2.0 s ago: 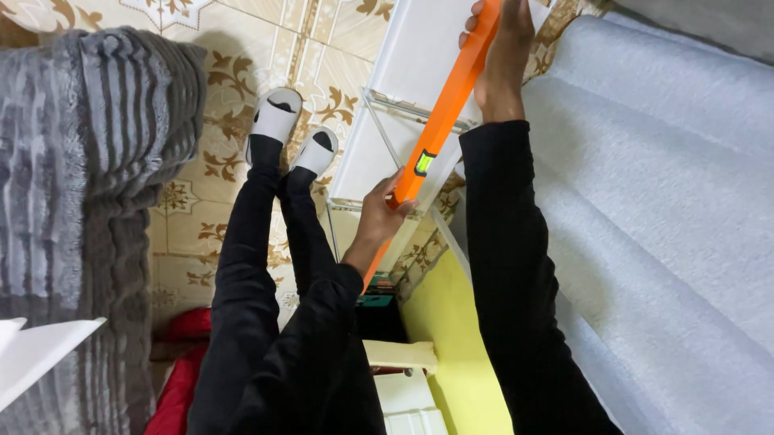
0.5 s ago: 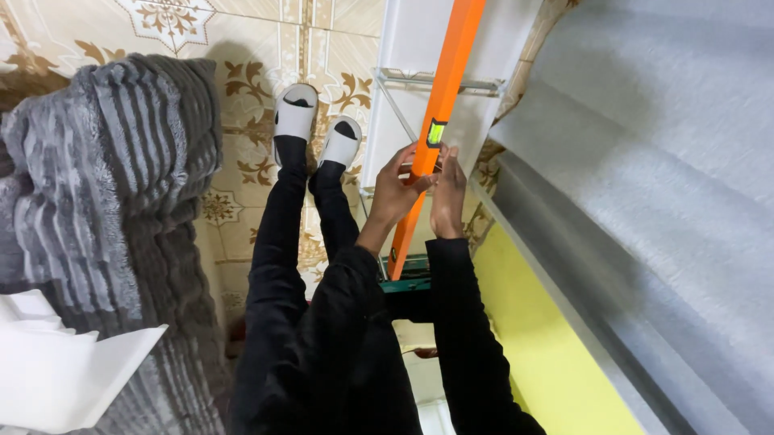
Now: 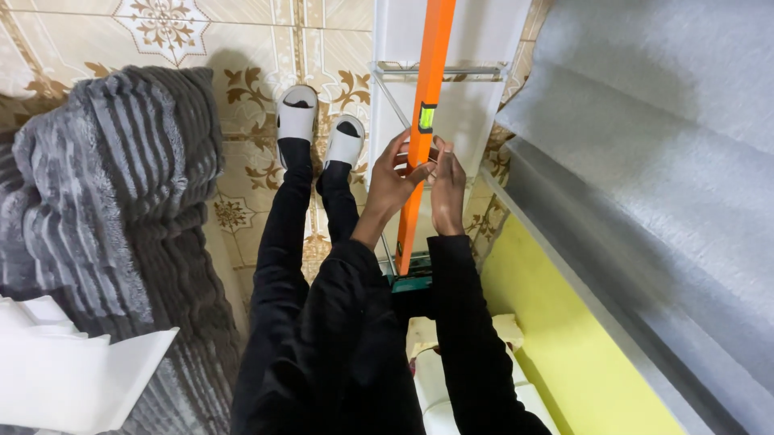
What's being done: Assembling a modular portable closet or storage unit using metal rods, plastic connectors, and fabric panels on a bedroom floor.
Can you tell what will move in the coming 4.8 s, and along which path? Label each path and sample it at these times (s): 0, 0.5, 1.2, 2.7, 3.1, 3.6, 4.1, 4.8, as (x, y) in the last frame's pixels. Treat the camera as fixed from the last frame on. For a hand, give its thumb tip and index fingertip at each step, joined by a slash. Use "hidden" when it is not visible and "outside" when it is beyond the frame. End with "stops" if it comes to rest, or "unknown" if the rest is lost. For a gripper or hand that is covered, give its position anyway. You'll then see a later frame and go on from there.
orange spirit level: (427, 117) (432, 110) (438, 106) hidden outside outside outside outside
left hand: (434, 167)/(413, 127) (430, 166)/(410, 125) (426, 171)/(412, 140) outside outside outside outside outside
right hand: (450, 149)/(437, 138) (448, 153)/(433, 146) (439, 164)/(425, 150) outside outside outside outside outside

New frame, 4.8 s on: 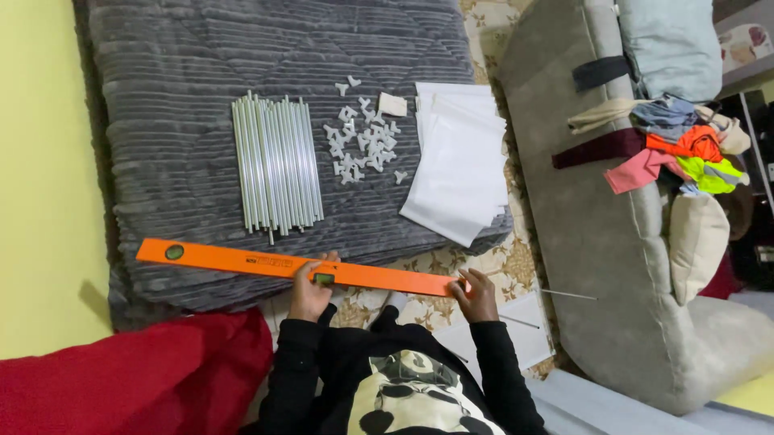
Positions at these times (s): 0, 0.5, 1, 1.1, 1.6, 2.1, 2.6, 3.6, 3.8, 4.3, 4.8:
orange spirit level: (317, 271) (361, 160) (405, 101) (421, 87) (390, 74) (425, 97) stops
metal rod: hidden hidden hidden hidden hidden hidden hidden (255, 159) (268, 177) (409, 241) (458, 331)
metal rod: hidden hidden hidden hidden hidden hidden hidden (251, 163) (262, 178) (400, 228) (485, 335)
left hand: (317, 263)/(324, 254) (367, 175)/(367, 167) (360, 205)/(361, 199) (338, 219)/(342, 215) (309, 224)/(316, 222) (295, 222)/(301, 221) (254, 205)/(242, 209) (274, 222)/(277, 221) (283, 238)/(287, 233) (357, 297)/(361, 302) (423, 352)/(427, 358)
right hand: (454, 282)/(463, 267) (439, 275)/(444, 253) (416, 212)/(430, 201) (420, 197)/(437, 186) (379, 173)/(391, 160) (366, 208)/(365, 204) (351, 205)/(347, 202) (338, 226)/(337, 225) (339, 234)/(338, 232) (367, 293)/(362, 292) (439, 342)/(431, 339)

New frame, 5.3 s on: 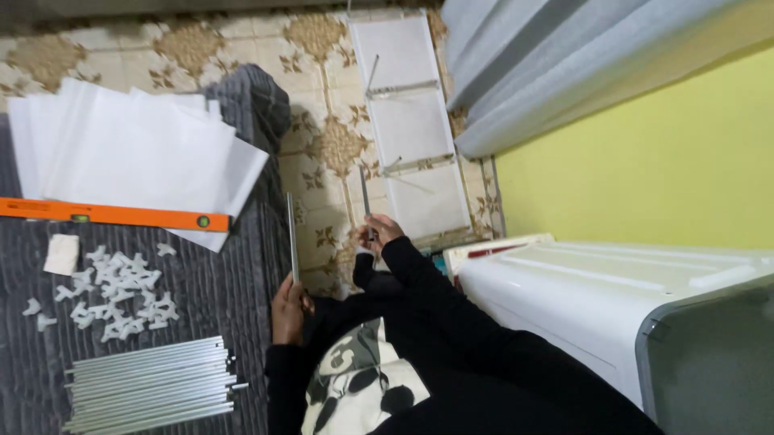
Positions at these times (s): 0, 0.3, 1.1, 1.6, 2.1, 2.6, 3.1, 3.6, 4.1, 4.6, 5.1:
metal rod: (365, 199) (436, 228) (445, 249) (457, 220) (458, 211) (473, 212) (481, 213) (483, 213) (484, 214) (483, 214) (483, 203)
metal rod: (293, 239) (363, 230) (356, 219) (376, 193) (407, 193) (443, 190) (456, 195) (459, 193) stops
left hand: (299, 284)/(303, 270) (351, 267)/(353, 251) (343, 239)/(355, 240) (368, 217)/(380, 218) (395, 219)/(406, 219) (449, 213)/(442, 208) (452, 211)/(449, 208) (453, 208)/(451, 206) stops
right hand: (368, 216)/(367, 216) (442, 241)/(442, 233) (456, 268)/(454, 259) (474, 236)/(468, 230) (470, 227)/(466, 228) (478, 227)/(474, 224) (488, 223)/(484, 224) (491, 224)/(486, 225) (493, 228)/(489, 230) (491, 228)/(488, 229) (490, 208)/(485, 211)

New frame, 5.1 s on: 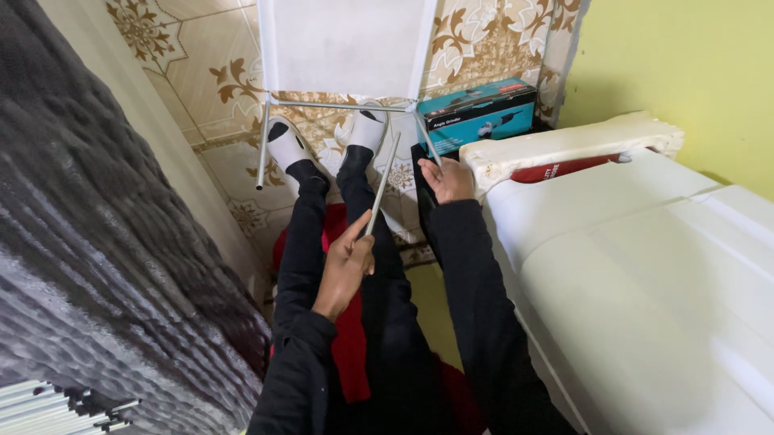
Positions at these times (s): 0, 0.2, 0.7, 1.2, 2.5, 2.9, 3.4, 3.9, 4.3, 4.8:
metal rod: (431, 145) (428, 145) (414, 139) (355, 148) (312, 155) (272, 168) (251, 197) (280, 99) (291, 73) (284, 63)
metal rod: (383, 184) (377, 185) (360, 187) (307, 205) (265, 215) (222, 211) (266, 74) outside outside outside
rod frame with white fabric panels: (348, 42) (348, 42) (292, 51) (219, 63) (66, 103) outside stops
left hand: (369, 238)/(369, 214) (364, 240)/(363, 214) (350, 247)/(349, 220) (313, 257)/(311, 233) (280, 266)/(276, 240) (254, 277)/(245, 245) (246, 261)/(253, 230) (271, 122)/(279, 108) (306, 57)/(314, 48) (297, 37)/(307, 31)
right hand: (443, 157)/(434, 158) (444, 163)/(438, 160) (438, 161)/(431, 157) (375, 167)/(372, 162) (330, 188)/(333, 170) (310, 216)/(299, 218) (327, 155)/(319, 156) outside outside outside

